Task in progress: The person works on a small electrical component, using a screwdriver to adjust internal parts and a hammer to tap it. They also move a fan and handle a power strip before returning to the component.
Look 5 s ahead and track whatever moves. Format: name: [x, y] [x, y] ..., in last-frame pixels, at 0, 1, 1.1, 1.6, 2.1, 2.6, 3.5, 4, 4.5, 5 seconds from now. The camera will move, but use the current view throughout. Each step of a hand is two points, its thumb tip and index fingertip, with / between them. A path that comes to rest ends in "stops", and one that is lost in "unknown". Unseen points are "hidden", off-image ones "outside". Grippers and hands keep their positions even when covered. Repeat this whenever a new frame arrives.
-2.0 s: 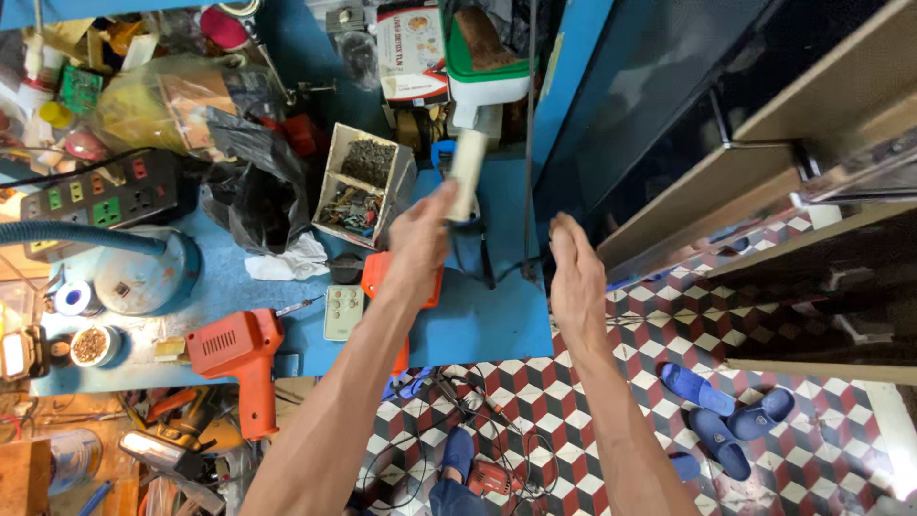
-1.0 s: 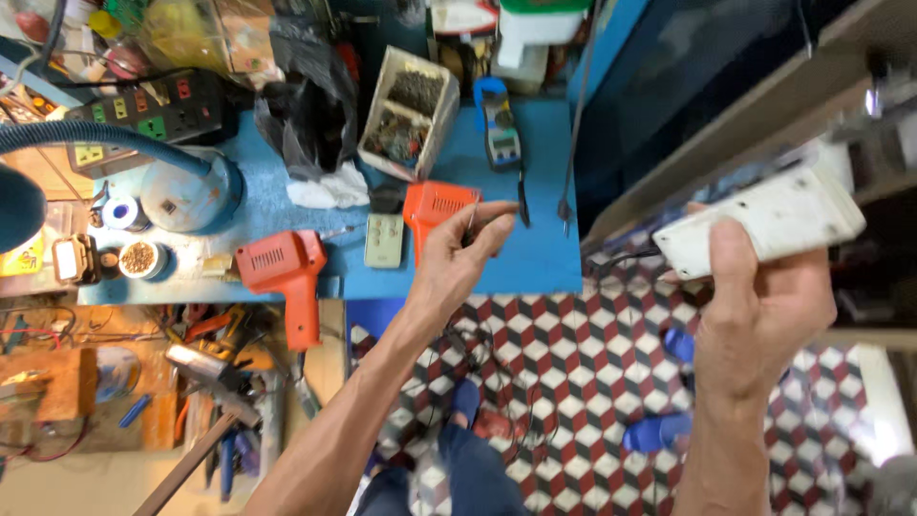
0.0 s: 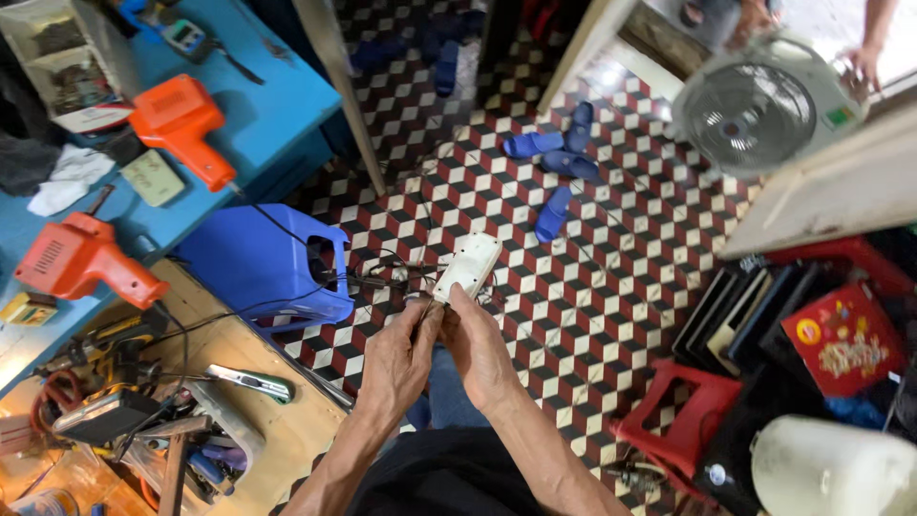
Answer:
white power strip with black cord: [467, 268] [670, 327] [717, 347] [753, 229] [779, 144] [656, 104] hidden hidden hidden hidden
thin metal screwdriver shaft: hidden hidden hidden hidden hidden hidden [584, 254] outside outside outside
left hand: [434, 316]/[435, 314] [679, 368]/[666, 387] [684, 365]/[666, 390] [703, 285]/[691, 287] [840, 164]/[814, 168] [612, 201]/[604, 201] [575, 252]/[567, 248] outside outside outside
right hand: [460, 289]/[426, 295] [759, 324]/[727, 309] [799, 302]/[771, 288] outside [846, 142]/[828, 139] [764, 66]/[756, 67] [591, 69]/[582, 80] [494, 357]/[479, 351] [325, 501]/[324, 488] outside

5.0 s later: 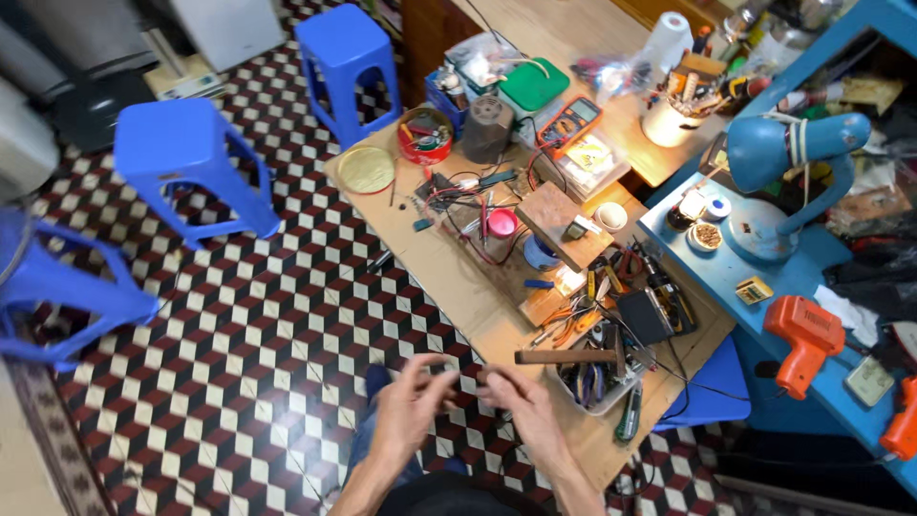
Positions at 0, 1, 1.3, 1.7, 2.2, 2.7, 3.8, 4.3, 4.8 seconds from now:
thin metal screwdriver shaft: [466, 377] [629, 334] [584, 333] [587, 295] [608, 243] [592, 244] [566, 229] [564, 225] hidden
small grey electrical component: [576, 231] [573, 246] [572, 252] [568, 252] [564, 253] [563, 250] [562, 253] [561, 253] [542, 249]
left hand: [450, 377]/[446, 362] [579, 243]/[576, 212] [579, 245]/[586, 222] [567, 247]/[592, 218] [573, 241]/[575, 225] [570, 237]/[574, 220] [564, 238]/[570, 223] [562, 237]/[568, 221] [548, 238]/[555, 227]
right hand: [495, 380]/[485, 371] [646, 336]/[637, 332] [593, 330]/[595, 330] [589, 291]/[591, 293] [608, 236]/[609, 237] [589, 234]/[592, 239] [568, 220]/[575, 216] [562, 221]/[571, 216] [554, 222]/[565, 219]

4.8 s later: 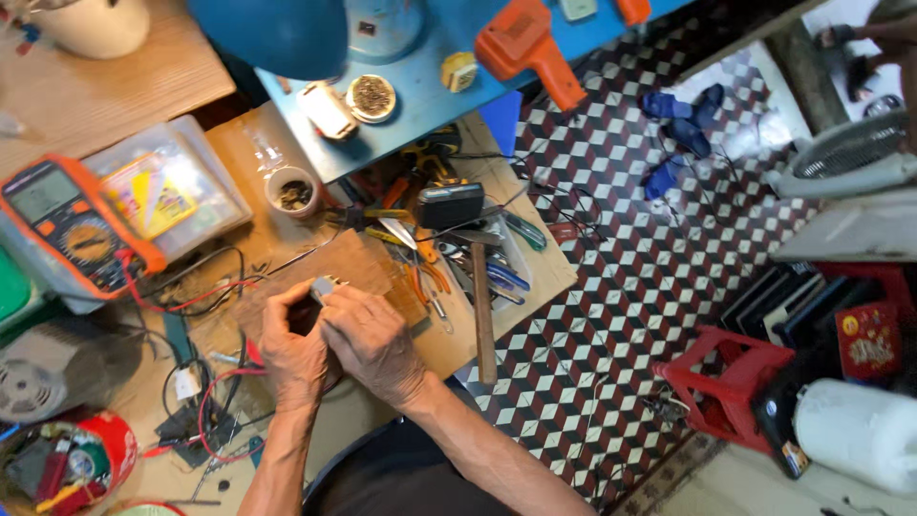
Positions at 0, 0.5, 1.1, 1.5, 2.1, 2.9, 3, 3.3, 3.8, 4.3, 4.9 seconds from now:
thin metal screwdriver shaft: hidden hidden hidden hidden hidden hidden hidden [350, 290] [369, 268] [370, 252] [363, 256]
small grey electrical component: [322, 290] [319, 300] [321, 300] [321, 299] [319, 292] [325, 279] [326, 273] [316, 266] stops
left hand: [326, 303]/[305, 288] [329, 315]/[306, 300] [331, 313]/[305, 300] [330, 311]/[306, 298] [330, 292]/[301, 290] [335, 283]/[309, 272] [334, 279]/[309, 270] [331, 268]/[293, 252] [329, 276]/[302, 256] [331, 274]/[300, 267] [329, 274]/[301, 270]
right hand: [324, 323]/[327, 312] [331, 344]/[338, 333] [333, 341]/[338, 328] [330, 342]/[334, 328] [324, 334]/[333, 320] [339, 311]/[338, 294] [338, 301]/[338, 284] [329, 293]/[328, 276] [346, 267]/[344, 260] [348, 247]/[347, 251] [341, 252]/[336, 256]

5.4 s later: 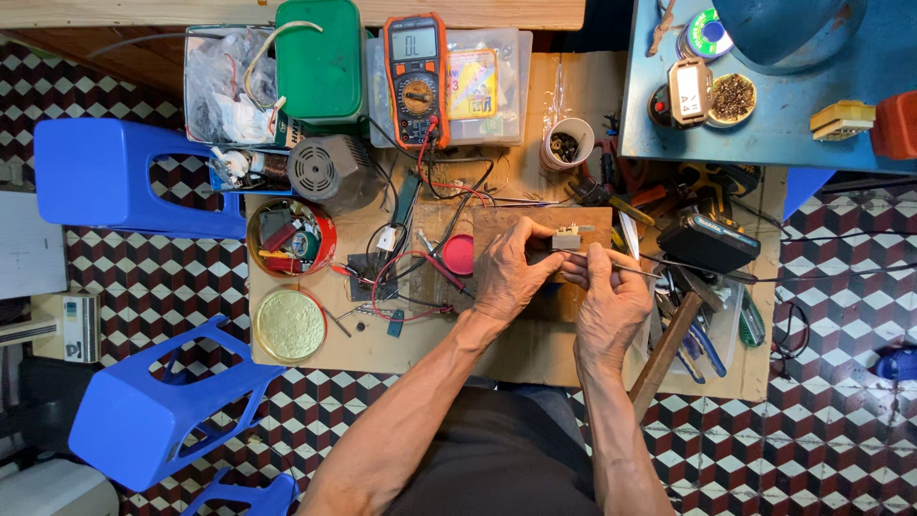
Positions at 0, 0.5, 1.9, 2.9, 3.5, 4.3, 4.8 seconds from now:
right hand: [598, 249]/[591, 248] [590, 252]/[586, 248] [586, 246]/[582, 249] [593, 245]/[585, 247] [595, 243]/[585, 245] [601, 246]/[589, 247] [618, 255]/[605, 256]

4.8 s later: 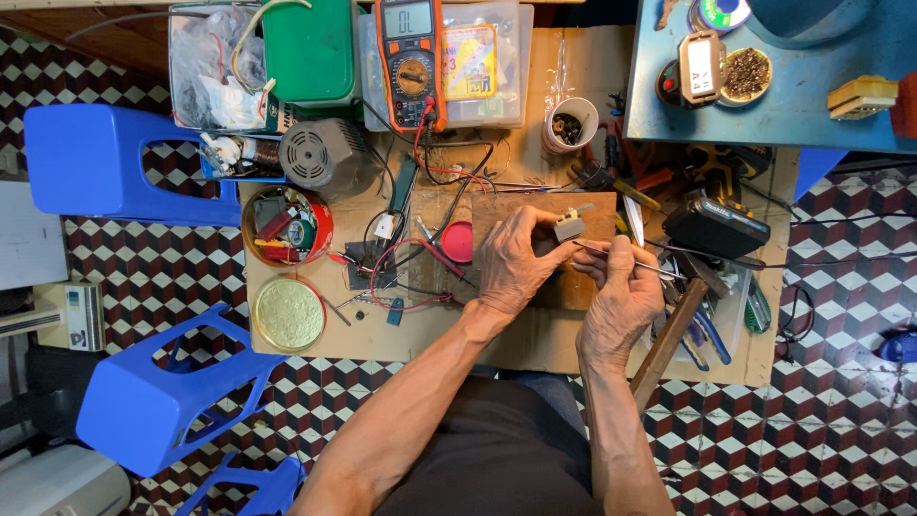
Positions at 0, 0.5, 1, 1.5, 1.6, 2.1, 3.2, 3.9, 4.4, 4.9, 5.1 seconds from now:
thin metal screwdriver shaft: [628, 261] [576, 277] [540, 253] [529, 197] [531, 202] [527, 205] [562, 182] [570, 188] [583, 189] [587, 200] [595, 208]
hammer with wooden handle: [671, 337] [671, 337] [671, 337] [671, 337] [671, 337] [671, 337] [671, 337] [662, 341] [670, 344] [684, 325] [710, 303]
left hand: [578, 244]/[549, 221] [560, 288]/[555, 259] [533, 258]/[540, 247] [527, 183]/[525, 176] [523, 183]/[522, 175] [508, 183]/[509, 178] [569, 209]/[570, 186] [572, 214]/[573, 190] [578, 219]/[582, 187] [577, 227]/[577, 209] [583, 232]/[580, 215]
right hand: [627, 242]/[612, 242] [580, 294]/[580, 289] [538, 297]/[556, 271] [560, 244]/[583, 209] [563, 245]/[584, 207] [600, 261]/[600, 247] [655, 314]/[655, 301] [649, 333]/[680, 335] [652, 339]/[679, 331] [660, 335]/[662, 318] [687, 297]/[704, 250]

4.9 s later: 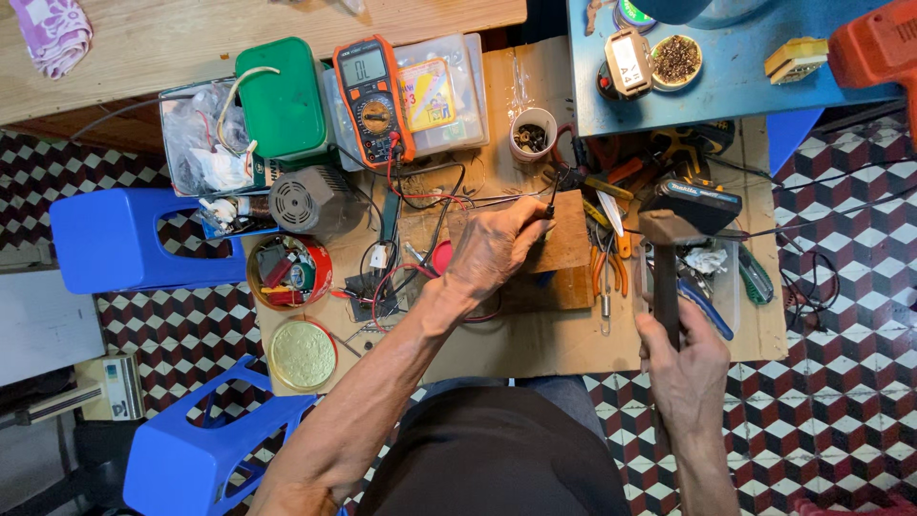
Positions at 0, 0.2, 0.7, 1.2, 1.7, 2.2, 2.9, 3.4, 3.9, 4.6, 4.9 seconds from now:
thin metal screwdriver shaft: [552, 199] [560, 205] [569, 206] [572, 207] [570, 209] [570, 210] [564, 204] [563, 207] [564, 207] [573, 211] [579, 223]
hammer with wooden handle: [665, 301] [672, 284] [666, 240] [684, 248] [661, 261] [673, 250] [710, 273] [714, 288] [722, 292] [696, 272] [682, 278]
left hand: [547, 226]/[544, 209] [553, 229]/[548, 214] [556, 228]/[552, 218] [553, 232]/[553, 219] [555, 232]/[551, 219] [554, 231]/[552, 219] [553, 227]/[548, 215] [550, 230]/[545, 216] [552, 228]/[546, 217] [554, 233]/[557, 217] [553, 240]/[552, 227]
right hand: [644, 315]/[647, 299] [651, 273]/[664, 226] [648, 246]/[653, 192] [657, 246]/[668, 184] [647, 270]/[655, 209] [657, 258]/[669, 190] [676, 259]/[695, 196] [671, 269]/[688, 203] [673, 270]/[693, 204] [671, 259]/[690, 192] [675, 276]/[691, 214]

